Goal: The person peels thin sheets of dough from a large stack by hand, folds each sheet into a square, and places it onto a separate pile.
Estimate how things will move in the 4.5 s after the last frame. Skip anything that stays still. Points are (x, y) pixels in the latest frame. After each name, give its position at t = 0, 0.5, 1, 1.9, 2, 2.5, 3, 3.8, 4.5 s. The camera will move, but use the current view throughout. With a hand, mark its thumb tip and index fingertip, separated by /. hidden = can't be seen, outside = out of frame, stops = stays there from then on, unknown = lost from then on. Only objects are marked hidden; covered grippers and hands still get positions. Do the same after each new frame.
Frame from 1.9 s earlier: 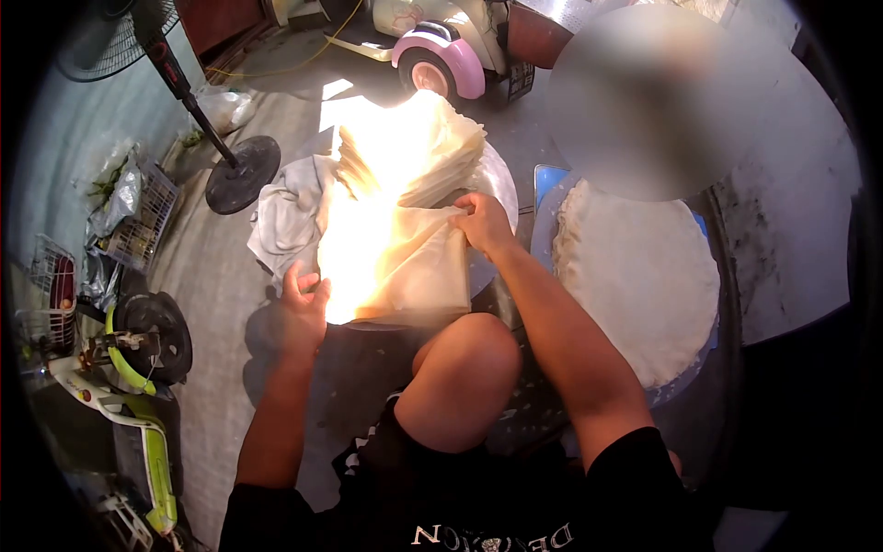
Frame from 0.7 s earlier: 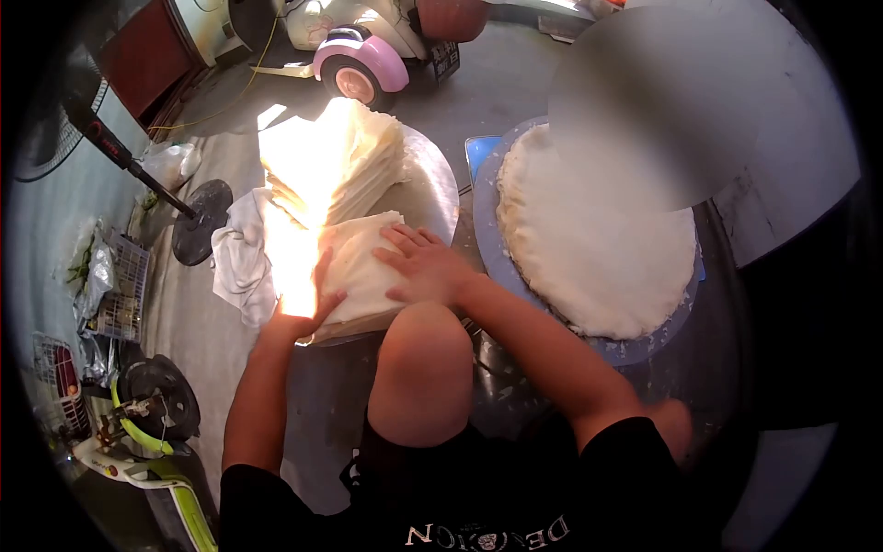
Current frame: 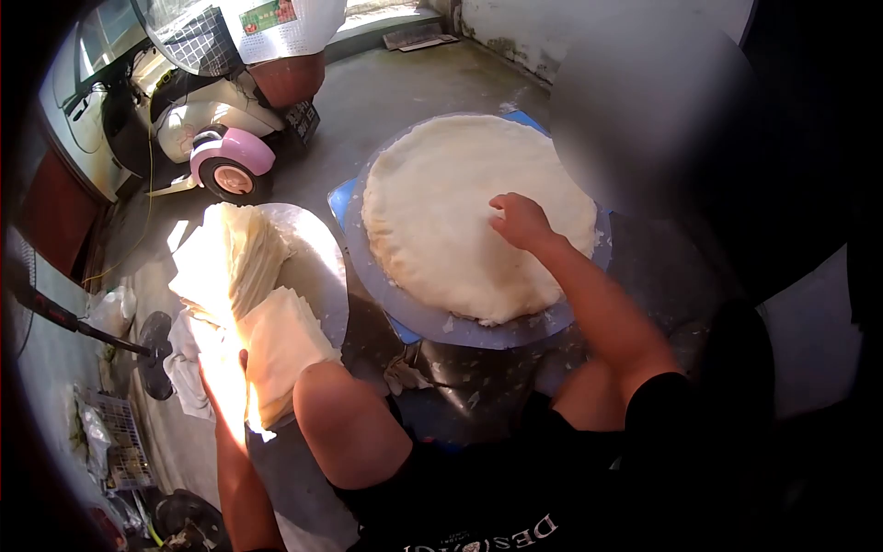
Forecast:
thin pale dough sheet: (473, 213) (473, 213) (473, 213) (475, 214) (475, 214) (468, 212) (459, 210) (404, 250) (448, 212)
left hand: (246, 356)/(234, 333) (505, 285)/(501, 246) (507, 310)/(507, 293) (503, 323)/(506, 302) (501, 323)/(503, 303) (464, 279)/(465, 262) (390, 224)/(351, 192) (289, 248)/(291, 235) (335, 34)/(346, 45)
right hand: (493, 220)/(495, 204) (581, 177)/(576, 164) (565, 160)/(569, 154) (563, 172)/(567, 169) (559, 169)/(559, 163) (485, 193)/(470, 186) (454, 272)/(428, 262) (535, 328)/(500, 311) (574, 277)/(560, 254)

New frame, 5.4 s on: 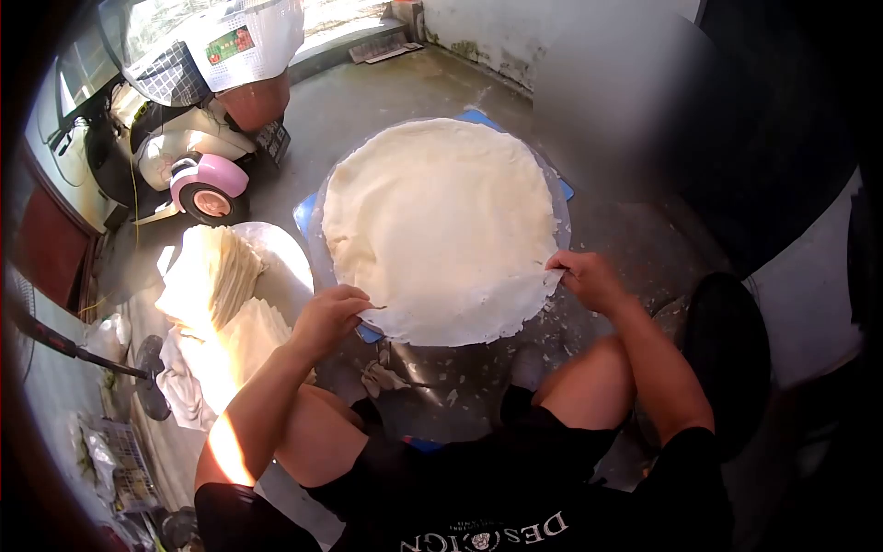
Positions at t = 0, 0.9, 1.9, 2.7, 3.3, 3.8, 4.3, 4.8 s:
thin pale dough sheet: (448, 248) (442, 235) (442, 243) (419, 246) stops
left hand: (358, 314)/(372, 306) (354, 257)/(335, 233) (359, 273)/(346, 240) (510, 317)/(503, 276) (487, 303)/(477, 273) (482, 307)/(476, 272) (378, 311)/(364, 306) (344, 291)/(340, 301)
right hand: (562, 278)/(551, 269) (539, 208)/(544, 202) (563, 239)/(566, 242) (444, 250)/(447, 244) (487, 185)/(462, 179) (478, 197)/(482, 193) (452, 229)/(460, 195) (438, 268)/(445, 234)

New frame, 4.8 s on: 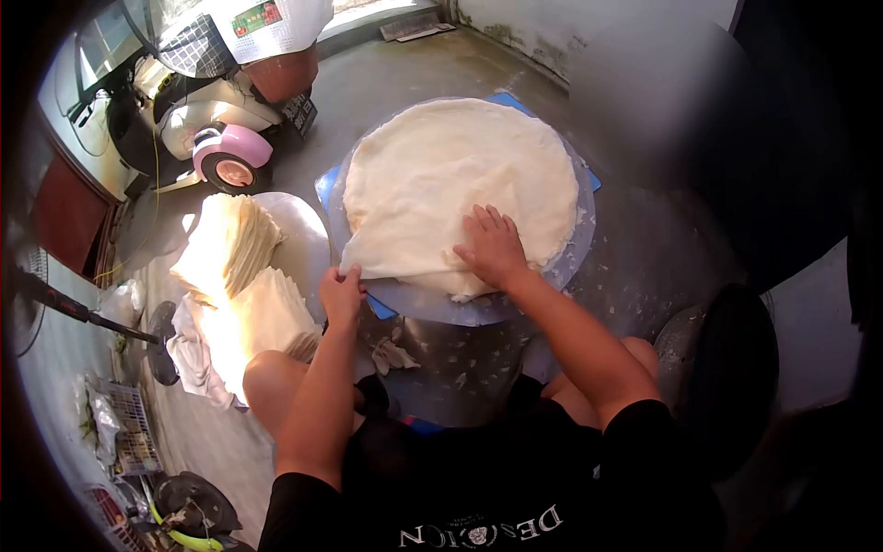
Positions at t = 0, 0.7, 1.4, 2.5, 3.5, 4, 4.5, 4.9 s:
thin pale dough sheet: (435, 228) (477, 213) (479, 230) (465, 213) (253, 338) stops
left hand: (360, 266)/(356, 275) (521, 241)/(521, 228) (465, 212)/(470, 183) (379, 332)/(386, 303) (279, 344)/(293, 339) (278, 361)/(291, 354) (253, 385)/(263, 377) (231, 381)/(243, 377)
right hand: (458, 248)/(468, 215) (439, 302)/(449, 270) (512, 250)/(512, 250) (494, 216)/(498, 210) (254, 286)/(256, 281) (262, 265)/(265, 249) (280, 310)/(293, 299) (285, 311)/(294, 299)

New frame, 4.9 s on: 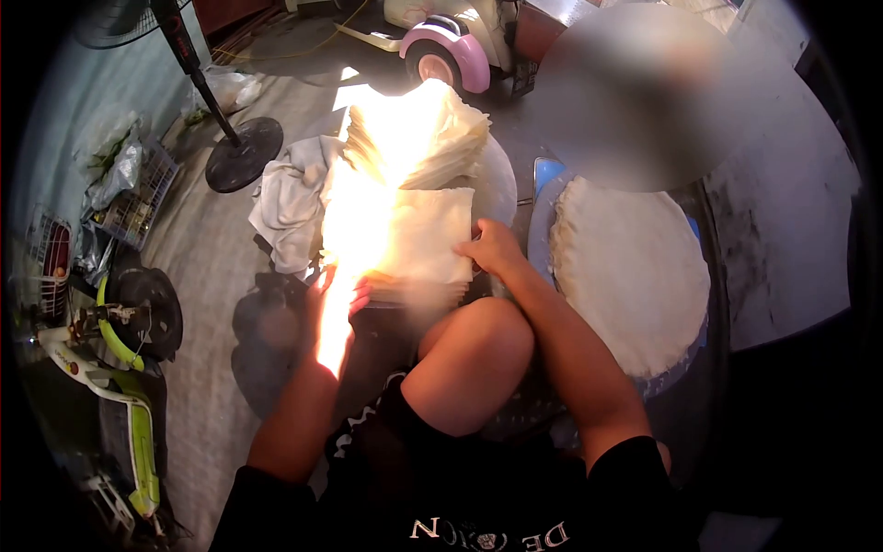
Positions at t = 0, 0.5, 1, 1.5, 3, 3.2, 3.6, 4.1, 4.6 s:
thin pale dough sheet: (400, 237) (421, 231) stops
thin pale dough sheet with small holes: (632, 269) (632, 269) (632, 269) (632, 269) (629, 273) (625, 273) (628, 273) (643, 253) (583, 267)
left hand: (339, 263)/(346, 265) (329, 266)/(334, 266) (506, 247)/(495, 201) (641, 276)/(637, 261) (632, 297)/(631, 293) (634, 299)/(633, 295) (634, 295)/(634, 294) (615, 259)/(613, 252) (590, 224)/(605, 202)
right hand: (455, 248)/(467, 243) (507, 253)/(520, 249) (685, 321)/(686, 320) (692, 317)/(697, 317) (694, 294)/(695, 302) (690, 295)/(692, 300) (690, 295)/(689, 292) (651, 247)/(650, 248) (614, 354)/(614, 348)

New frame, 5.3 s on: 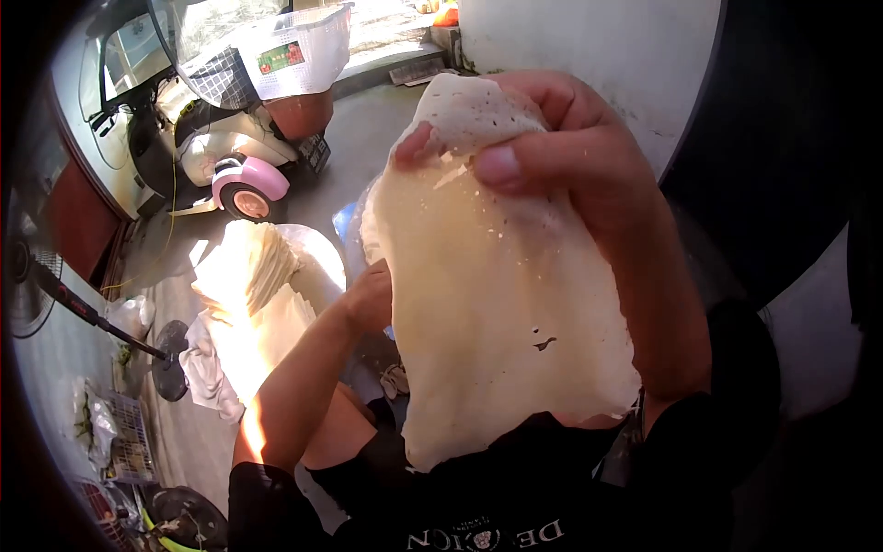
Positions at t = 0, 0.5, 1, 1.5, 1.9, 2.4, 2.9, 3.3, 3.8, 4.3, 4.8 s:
thin pale dough sheet with small holes: (497, 290) (534, 290) (526, 319) (548, 310) (511, 238) (480, 104) (472, 259) (468, 217) (463, 227) (465, 236) (467, 225)
left hand: (434, 281)/(455, 265) (483, 358)/(512, 324) (494, 364)/(525, 313) (489, 406)/(534, 356) (406, 205)/(413, 195) (375, 87)/(367, 77) (411, 342)/(421, 335) (403, 238)/(400, 237) (397, 283)/(379, 270) (378, 298)/(369, 296) (351, 272)/(349, 268)
right hand: (490, 184)/(416, 145) (597, 157)/(508, 110) (660, 190)/(573, 141) (683, 217)/(578, 167) (587, 121)/(566, 110) (605, 74)/(603, 72) (566, 307)/(559, 303) (533, 196)/(531, 194) (572, 240)/(578, 235) (570, 242)/(571, 243) (578, 225)/(578, 225)

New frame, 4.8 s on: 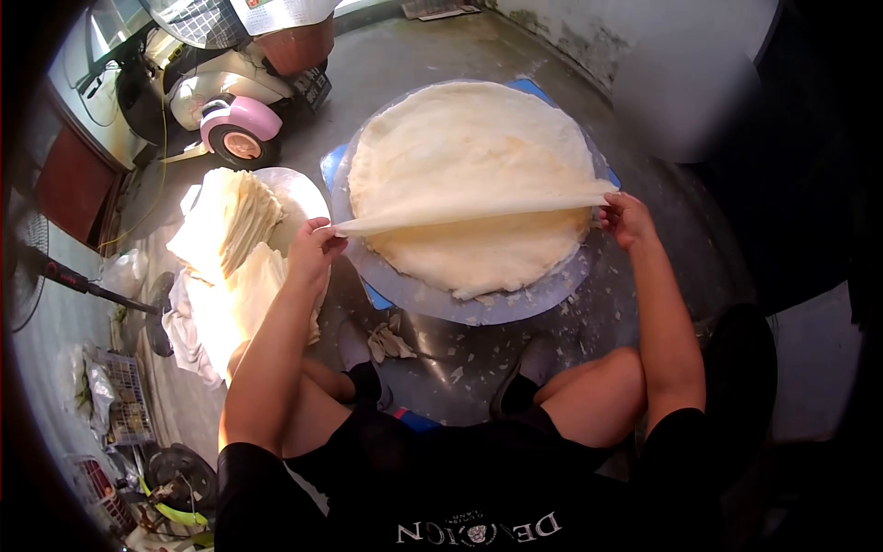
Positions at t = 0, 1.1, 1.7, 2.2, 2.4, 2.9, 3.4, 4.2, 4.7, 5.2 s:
thin pale dough sheet with small holes: (472, 186) (465, 213) (449, 211) (445, 209) (450, 207) (486, 199) (479, 224) (480, 200) (489, 203) (488, 207)
left hand: (332, 230)/(331, 224) (543, 287)/(541, 240) (475, 296)/(464, 265) (366, 262)/(373, 269) (366, 242)/(371, 254) (523, 233)/(513, 227) (529, 213)/(530, 197) (435, 166)/(431, 155) (467, 181)/(472, 141) (460, 206)/(454, 163)
right hand: (606, 194)/(606, 195) (530, 191)/(528, 187) (485, 198)/(495, 163) (470, 218)/(481, 182) (439, 276)/(448, 241) (448, 295)/(452, 268) (507, 240)/(507, 240) (510, 232)/(506, 231) (509, 232)/(508, 229) (528, 225)/(542, 218)

